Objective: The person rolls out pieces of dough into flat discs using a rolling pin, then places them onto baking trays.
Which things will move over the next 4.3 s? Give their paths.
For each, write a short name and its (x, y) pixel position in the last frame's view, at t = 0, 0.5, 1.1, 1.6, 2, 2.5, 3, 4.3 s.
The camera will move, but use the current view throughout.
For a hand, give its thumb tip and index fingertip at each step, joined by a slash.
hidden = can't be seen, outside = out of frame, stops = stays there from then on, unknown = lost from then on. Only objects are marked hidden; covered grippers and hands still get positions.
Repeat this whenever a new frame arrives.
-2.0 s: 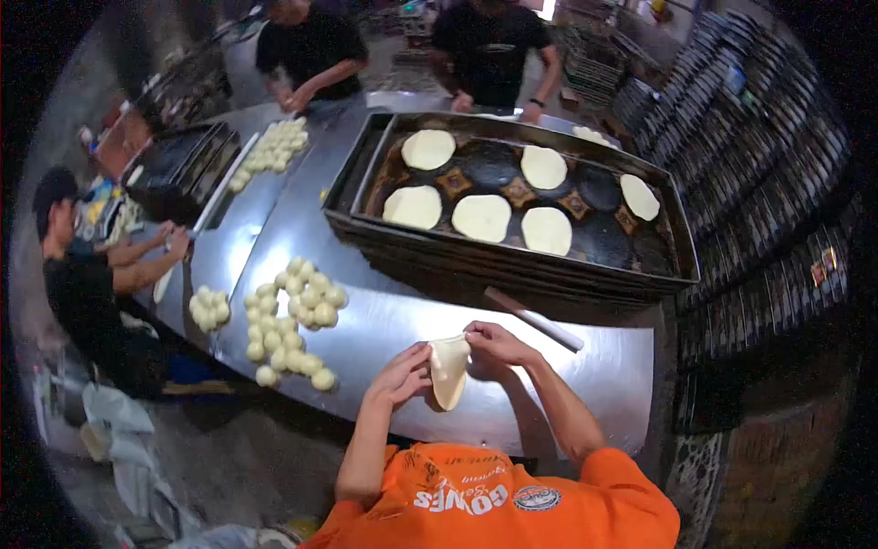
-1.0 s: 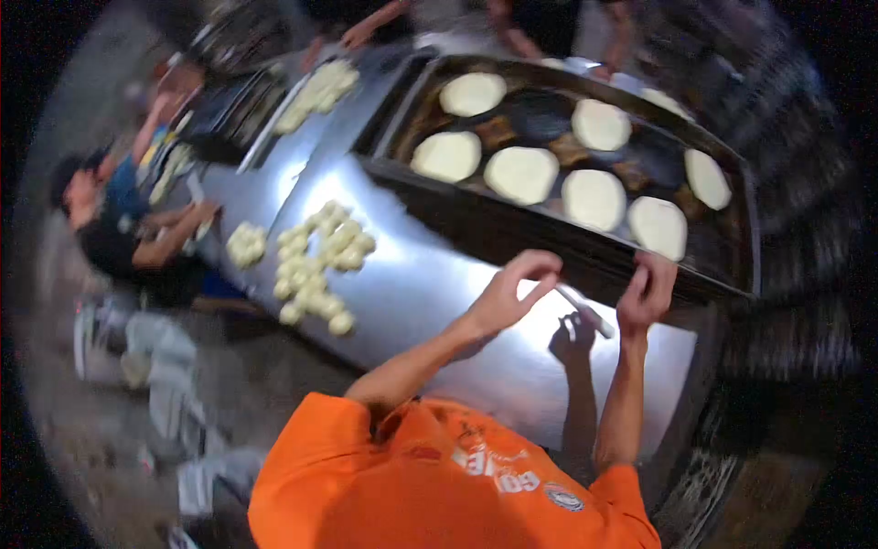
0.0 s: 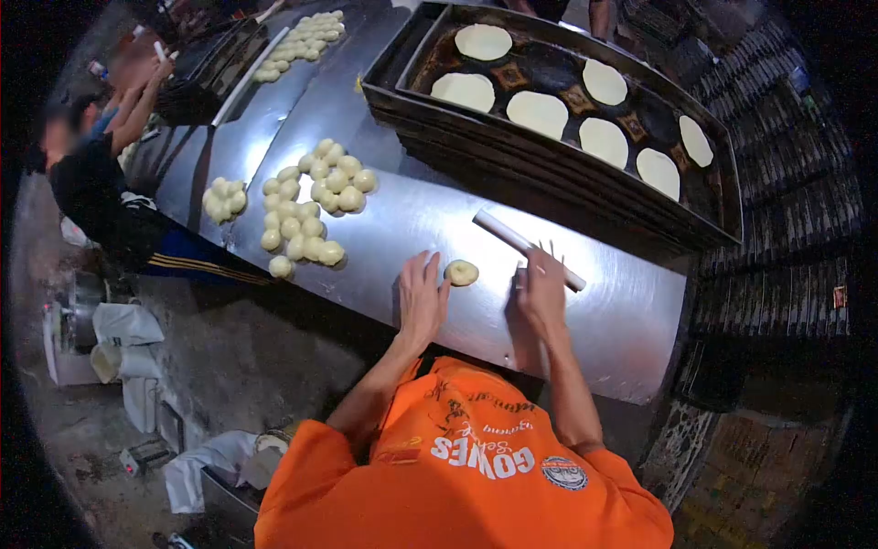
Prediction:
white rolling pin: (527, 248) (519, 252) (464, 275) (473, 215) (518, 200) (518, 200) (518, 200) (505, 242)
pale dough piece: (461, 273) (461, 273) (457, 284) (458, 263) (461, 265) (516, 257) (730, 203) (703, 198)
pale dough piece: (331, 253) (331, 253) (331, 253) (331, 253) (331, 253) (331, 253) (331, 253) (375, 249)
left hand: (445, 282)/(431, 256) (424, 254)/(417, 231) (434, 265)/(428, 240) (438, 167)/(427, 156) (447, 238)/(435, 226) (498, 218)/(504, 220) (744, 175)/(730, 192) (408, 249)/(408, 257)
right hand: (524, 272)/(529, 251) (543, 278)/(546, 261) (495, 270)/(494, 254) (486, 222)/(480, 208) (482, 240)/(480, 211) (554, 243)/(538, 243) (758, 193)/(736, 194) (522, 258)/(523, 241)

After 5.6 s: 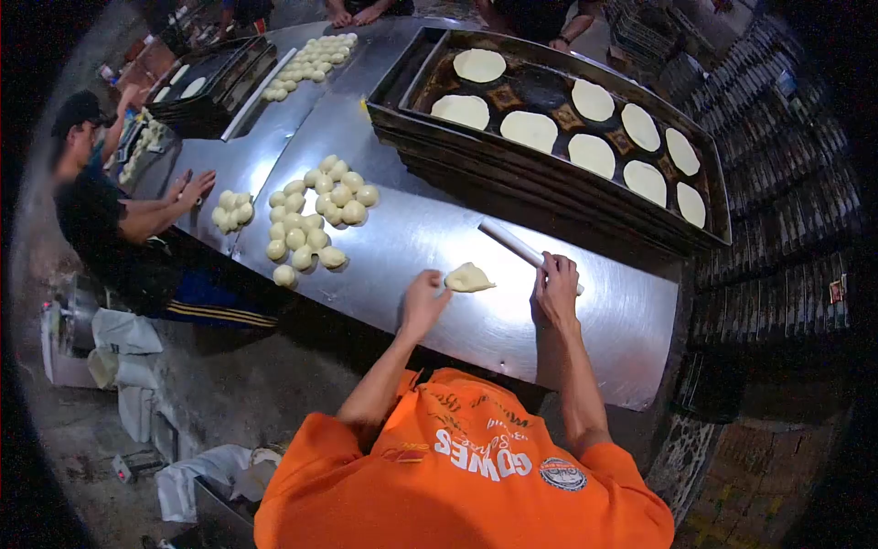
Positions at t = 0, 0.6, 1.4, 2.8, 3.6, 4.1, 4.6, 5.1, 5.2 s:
white rolling pin: (530, 254) (512, 261) (481, 229) (559, 233) (553, 229) (550, 226) (520, 247) (520, 256) (520, 256)
pale dough piece: (469, 279) (469, 279) (466, 272) (466, 292) (426, 109) stops
pale dough piece: (284, 274) (284, 274) (284, 274) (284, 274) (284, 274) (284, 274) (317, 282) (449, 277) (445, 274)
left hand: (458, 297)/(453, 281) (448, 240)/(444, 229) (448, 190)/(434, 176) (475, 273)/(471, 273) (421, 54)/(424, 88) (346, 264)/(345, 264) (323, 279)/(312, 280) (449, 282)/(441, 262) (449, 298)/(446, 275)
right hand: (542, 273)/(548, 254) (538, 281)/(538, 264) (504, 208)/(510, 221) (485, 265)/(485, 248) (458, 83)/(447, 100) (570, 245)/(577, 228) (541, 264)/(545, 247) (509, 279)/(513, 254) (463, 293)/(462, 272)

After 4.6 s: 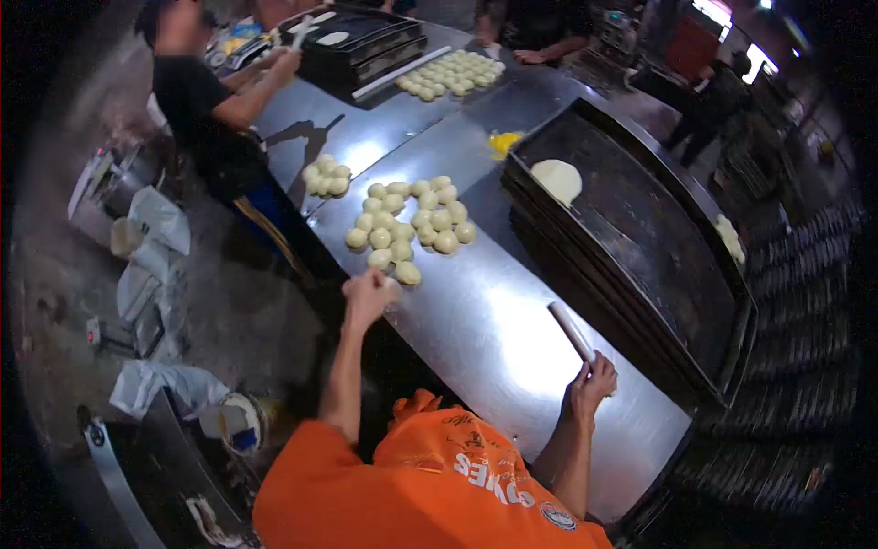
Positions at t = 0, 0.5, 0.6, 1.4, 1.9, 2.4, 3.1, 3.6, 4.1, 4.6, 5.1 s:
white rolling pin: (579, 344) (578, 355) (578, 355) (504, 383) (536, 306) (526, 342) (533, 286) (565, 284) stops
pale dough piece: (386, 290) (510, 345) (507, 340) (502, 356) (508, 337) (511, 332) (512, 330) (509, 336) (542, 307) (604, 226) (604, 225)
left hand: (394, 291)/(382, 286) (509, 351)/(510, 329) (500, 363)/(507, 342) (478, 363)/(483, 342) (530, 259)/(526, 241) (511, 296)/(507, 271) (521, 233)/(515, 226) (513, 315)/(504, 315) (527, 265)/(535, 272) (623, 184)/(599, 201) (438, 280)/(435, 274)
right hand: (587, 365)/(598, 352) (558, 368)/(572, 349) (515, 365)/(523, 346) (519, 396)/(526, 383) (562, 292)/(562, 301) (535, 351)/(539, 338) (549, 290)/(547, 283) (532, 320)/(540, 291) (585, 298)/(574, 297) (639, 217)/(626, 218) (567, 302)/(573, 297)

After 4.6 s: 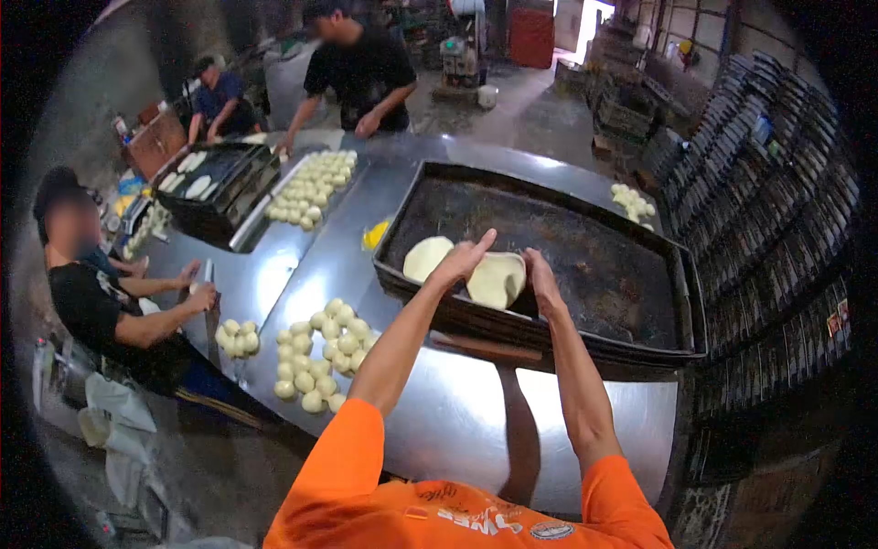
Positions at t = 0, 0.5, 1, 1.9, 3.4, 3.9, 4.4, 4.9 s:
white rolling pin: (486, 347) (486, 347) (492, 392) (479, 437) (464, 459) (542, 364) stops
pale dough piece: (338, 402) (338, 402) (467, 415) (460, 433) (457, 417) (459, 423) (526, 351) (556, 297)
left hand: (493, 234)/(481, 257) (366, 403)/(362, 398) (454, 414)/(447, 407) (444, 421)/(440, 403) (431, 457)/(421, 435) (454, 406)/(448, 406) (494, 328)/(515, 334) (548, 253)/(539, 258)
right hand: (526, 250)/(515, 256) (494, 363)/(498, 355) (505, 401)/(505, 387) (487, 445)/(485, 432) (494, 463)/(491, 450) (476, 399)/(474, 378) (576, 334)/(557, 337) (586, 269)/(581, 274)

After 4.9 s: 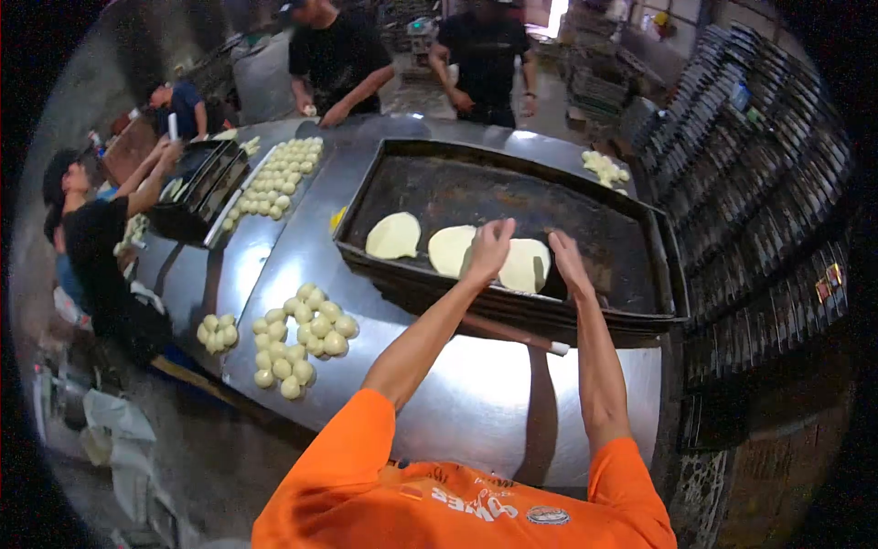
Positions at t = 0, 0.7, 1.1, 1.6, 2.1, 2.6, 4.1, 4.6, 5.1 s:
white rolling pin: (514, 334) (496, 350) (492, 373) (486, 387) (447, 441) (447, 356) (523, 348) stops
pale dough piece: (291, 388) (296, 384) (440, 404) (438, 408) (437, 420) (436, 400) (439, 417) (600, 278) (578, 279)
left hand: (509, 220)/(502, 226) (305, 389)/(293, 389) (438, 409)/(426, 388) (406, 395)/(404, 383) (415, 435)/(412, 414) (414, 317)/(398, 299) (424, 398)/(432, 398) (592, 237)/(593, 261) (519, 320)/(513, 302)
right hand: (551, 234)/(547, 239) (510, 360)/(509, 344) (503, 384)/(503, 366) (501, 400)/(505, 383) (468, 449)/(468, 434) (465, 326)/(470, 326) (454, 385)/(452, 381) (642, 263)/(613, 268) (588, 304)/(588, 289)

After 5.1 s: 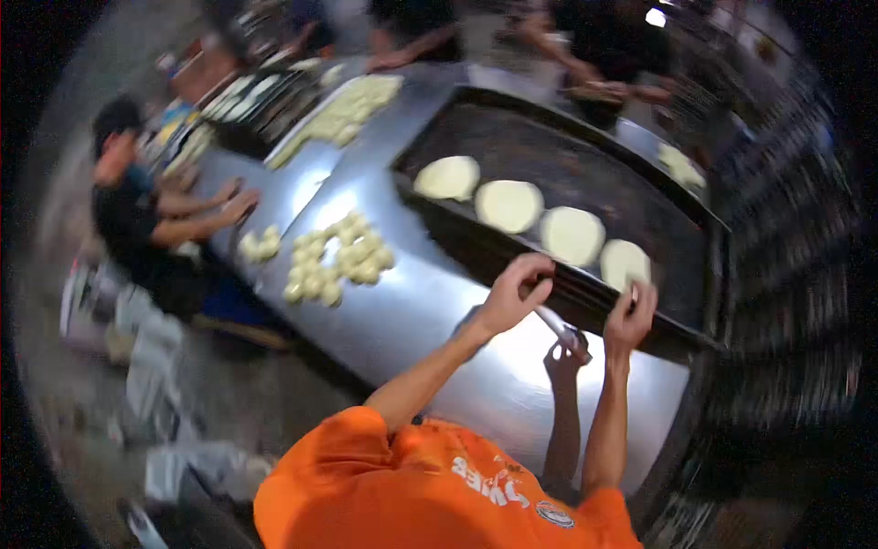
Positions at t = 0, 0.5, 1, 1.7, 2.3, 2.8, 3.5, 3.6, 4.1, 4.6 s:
white rolling pin: (557, 325) (530, 336) (525, 340) (514, 345) (461, 373) (485, 317) (487, 364) (541, 336) (551, 313) (551, 313)
pale dough piece: (294, 292) (298, 292) (458, 361) (451, 366) (446, 371) (457, 352) (453, 357) (453, 357) (453, 369) (685, 281)
left hand: (549, 286)/(548, 267) (291, 292)/(279, 296) (459, 356)/(452, 349) (443, 335)/(446, 319) (438, 356)/(446, 334) (466, 268)/(457, 248) (421, 343)/(419, 322) (446, 344)/(446, 324) (448, 340)/(457, 344) (692, 227)/(681, 257)
right hand: (626, 292)/(630, 277) (539, 353)/(545, 336) (532, 357)/(538, 341) (527, 376)/(536, 362) (481, 383)/(487, 368) (500, 303)/(508, 300) (510, 393)/(514, 378) (555, 368)/(557, 350) (479, 352)/(478, 344) (727, 285)/(702, 285)

